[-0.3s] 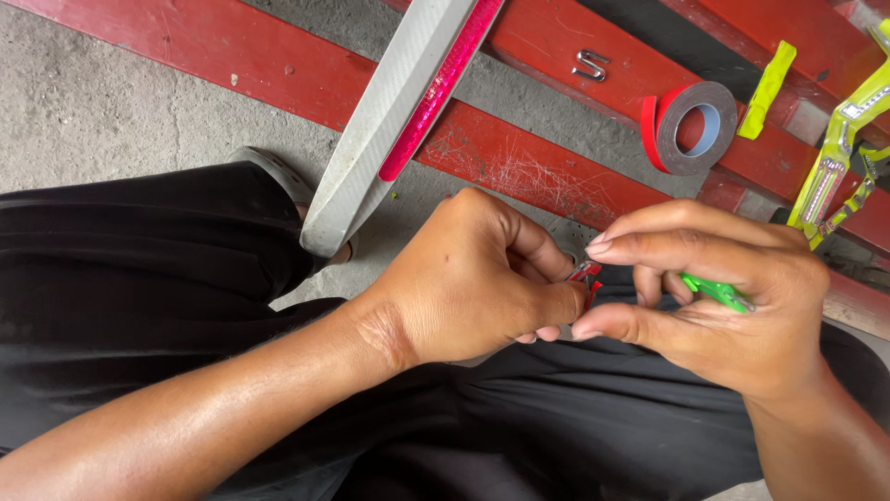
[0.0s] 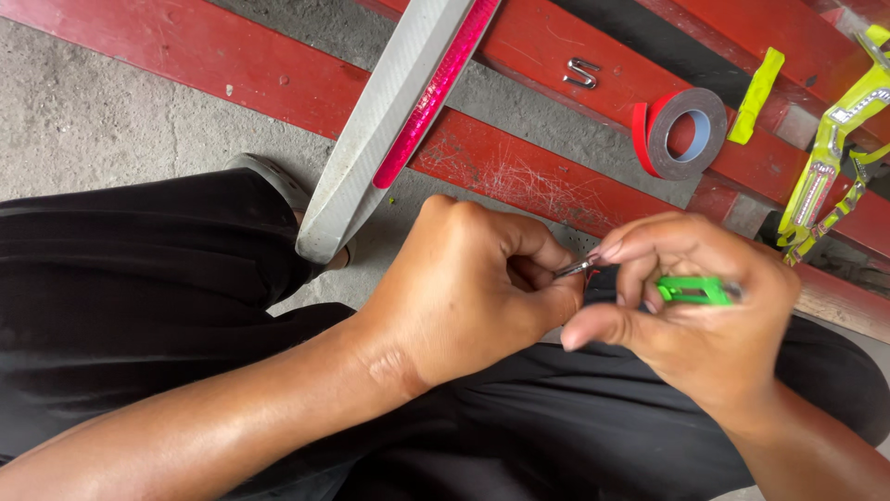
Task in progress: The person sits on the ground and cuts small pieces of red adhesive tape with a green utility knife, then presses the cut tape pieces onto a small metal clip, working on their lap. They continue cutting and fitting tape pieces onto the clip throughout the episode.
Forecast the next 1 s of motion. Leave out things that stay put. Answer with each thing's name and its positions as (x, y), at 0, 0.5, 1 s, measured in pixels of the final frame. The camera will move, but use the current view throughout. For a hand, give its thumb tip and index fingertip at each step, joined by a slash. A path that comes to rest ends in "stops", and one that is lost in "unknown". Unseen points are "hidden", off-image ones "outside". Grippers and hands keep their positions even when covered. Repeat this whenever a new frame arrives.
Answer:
green utility knife: (693, 289) (661, 275) (666, 269)
left hand: (570, 285)/(565, 274) (567, 281)/(555, 264) (566, 277)/(539, 271)
right hand: (572, 322)/(617, 255) (587, 275)/(579, 259) (614, 273)/(598, 263)

